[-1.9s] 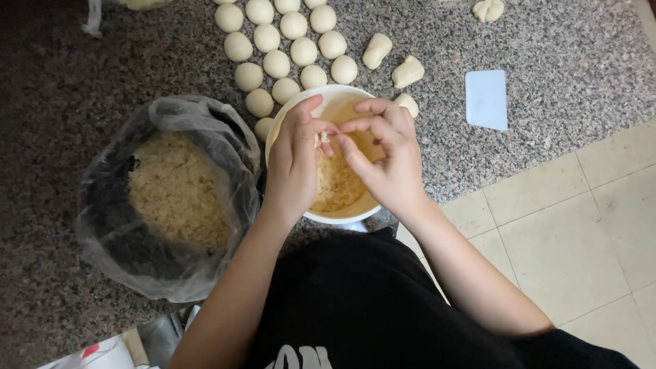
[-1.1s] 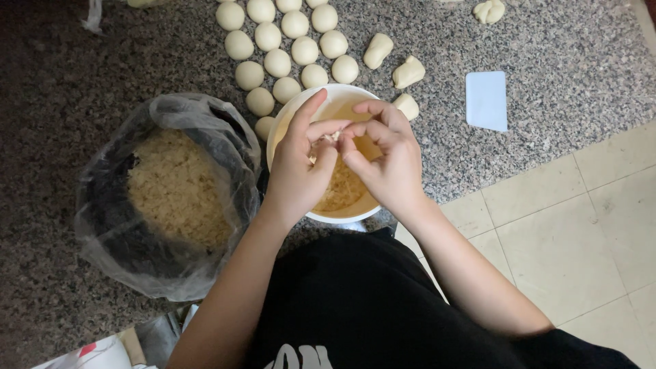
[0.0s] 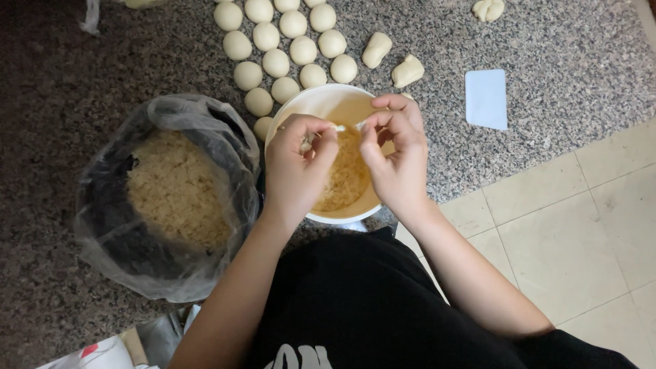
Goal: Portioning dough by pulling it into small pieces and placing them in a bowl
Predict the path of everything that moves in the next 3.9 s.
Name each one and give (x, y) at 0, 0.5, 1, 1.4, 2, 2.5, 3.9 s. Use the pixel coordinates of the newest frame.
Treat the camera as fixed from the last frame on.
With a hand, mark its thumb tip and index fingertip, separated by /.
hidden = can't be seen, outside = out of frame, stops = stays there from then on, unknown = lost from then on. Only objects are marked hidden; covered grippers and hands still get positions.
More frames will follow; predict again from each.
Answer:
right hand: (368, 126)/(366, 129) (348, 136)/(351, 129) (355, 129)/(354, 132) (354, 133)/(354, 135) (351, 135)/(353, 130) (354, 133)/(353, 132) (348, 134)/(351, 129)

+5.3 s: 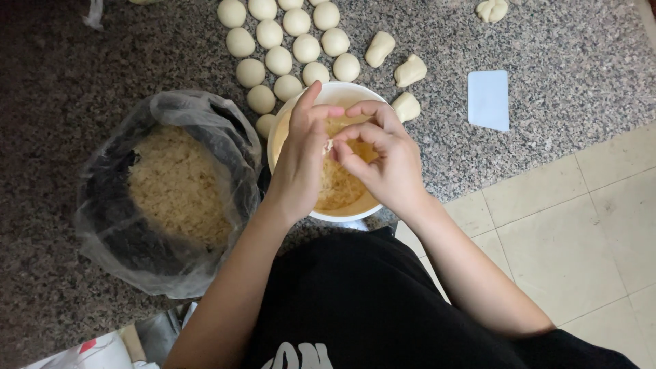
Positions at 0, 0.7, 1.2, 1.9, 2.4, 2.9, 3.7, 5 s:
clump of pale shredded dough: (328, 147) (346, 125) (340, 126) (325, 148) (343, 127) (321, 141) (327, 134) (339, 123)
left hand: (316, 122)/(316, 84) (339, 134)/(337, 133) (334, 124)/(341, 125) (310, 120)/(321, 84) (335, 129)/(342, 120) (343, 131)/(343, 124) (316, 113)/(338, 113) (342, 127)/(340, 127)
right hand: (338, 143)/(338, 140) (375, 119)/(374, 117) (369, 123)/(371, 117) (329, 150)/(329, 141) (354, 126)/(353, 126) (354, 127)/(356, 129) (363, 125)/(370, 110) (348, 133)/(351, 130)

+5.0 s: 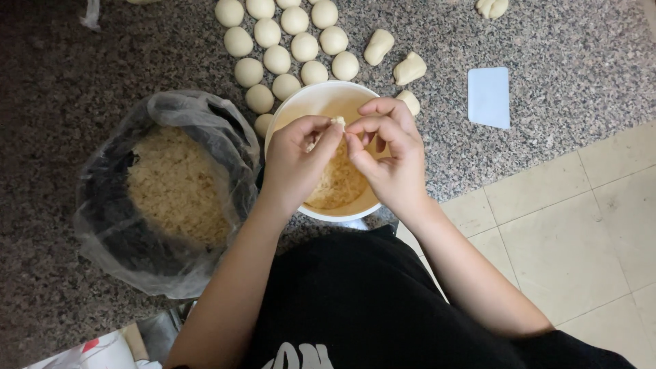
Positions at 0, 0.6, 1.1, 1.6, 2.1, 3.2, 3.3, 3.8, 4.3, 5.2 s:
clump of pale shredded dough: (337, 122) (341, 127) (322, 117) (346, 123) (344, 128) (308, 131) (310, 132) (345, 128) (348, 122) (338, 124)
left hand: (341, 126)/(339, 127) (343, 135)/(340, 132) (315, 126)/(318, 119) (343, 130)/(342, 125) (344, 136)/(342, 131) (321, 124)/(322, 121) (333, 120)/(334, 116) (342, 134)/(340, 128) (339, 128)/(340, 123) (331, 129)/(334, 120)
right hand: (347, 133)/(350, 129) (353, 130)/(354, 128) (385, 112)/(383, 112) (353, 127)/(355, 125) (356, 128)/(357, 128) (373, 118)/(370, 122) (365, 121)/(365, 126) (352, 130)/(355, 129) (362, 120)/(362, 121) (370, 119)/(368, 114)

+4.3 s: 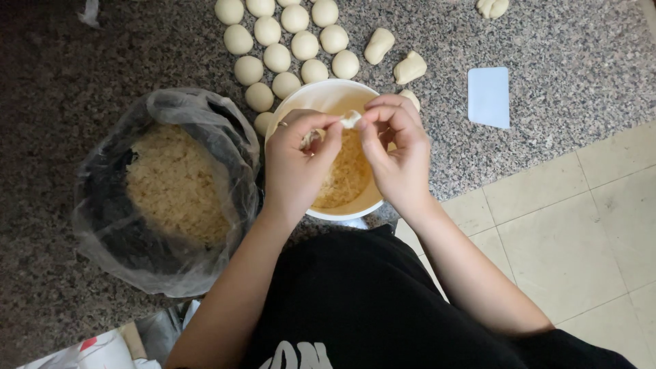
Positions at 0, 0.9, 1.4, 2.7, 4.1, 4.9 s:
clump of pale shredded dough: (348, 121) (339, 122) (313, 130) (343, 125) stops
left hand: (340, 127)/(341, 121) (331, 128)/(334, 118) (294, 107)/(318, 96) (340, 130)/(343, 116) (341, 133)/(339, 129) (333, 128)/(333, 126)
right hand: (363, 119)/(363, 119) (371, 117)/(369, 112) (344, 133)/(356, 128) (350, 129)/(347, 121) (351, 131)/(350, 130) (376, 113)/(373, 117)

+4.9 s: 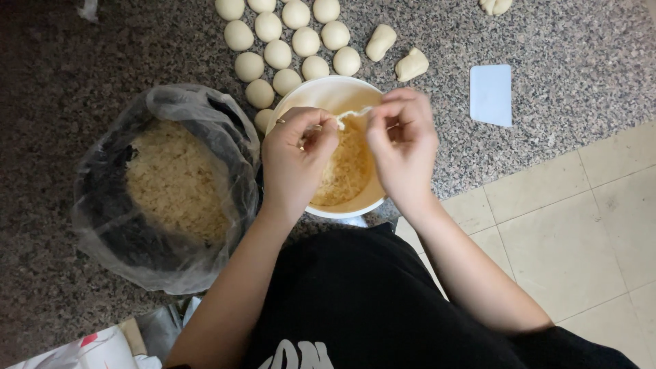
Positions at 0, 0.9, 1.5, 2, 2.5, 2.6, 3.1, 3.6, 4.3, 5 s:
clump of pale shredded dough: (341, 120) (350, 119) (345, 126) (345, 127) (324, 121) (310, 123) (319, 124) (326, 129) (347, 125) (348, 121)
left hand: (333, 125)/(334, 124) (334, 128)/(335, 123) (340, 128)/(339, 124) (340, 131)/(341, 125) (319, 122)/(319, 112) (323, 127)/(326, 112) (305, 106)/(327, 103) (310, 110)/(320, 86) (345, 129)/(345, 124) (345, 124)/(344, 124)
right hand: (377, 111)/(375, 114) (374, 114)/(371, 116) (354, 126)/(352, 122) (353, 126)/(354, 125) (378, 108)/(384, 100) (375, 115)/(377, 106) (346, 126)/(356, 131) (337, 133)/(341, 127) (359, 123)/(358, 120) (362, 120)/(360, 120)

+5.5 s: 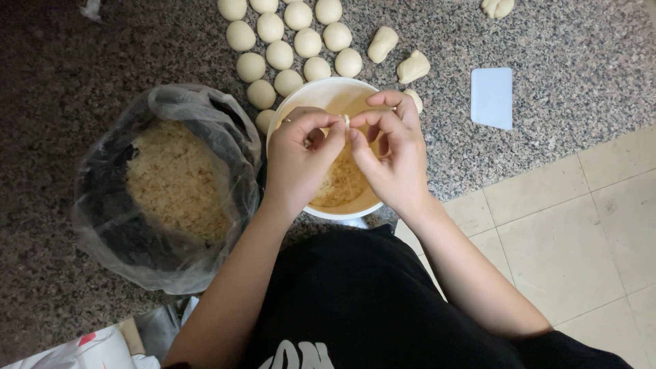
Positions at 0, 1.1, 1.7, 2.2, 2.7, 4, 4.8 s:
clump of pale shredded dough: (345, 121) (342, 119) (314, 142) (327, 137) (346, 122) (315, 138) (347, 120)
left hand: (343, 126)/(343, 122) (338, 123)/(340, 117) (282, 94)/(320, 84) (324, 113)/(329, 95) (343, 126)/(342, 124) (298, 99)/(324, 90) (345, 127)/(341, 124)
right hand: (354, 129)/(355, 122) (351, 122)/(360, 104) (328, 147)/(330, 136) (341, 135)/(344, 133) (350, 126)/(351, 120) (333, 140)/(334, 132) (352, 123)/(354, 119)

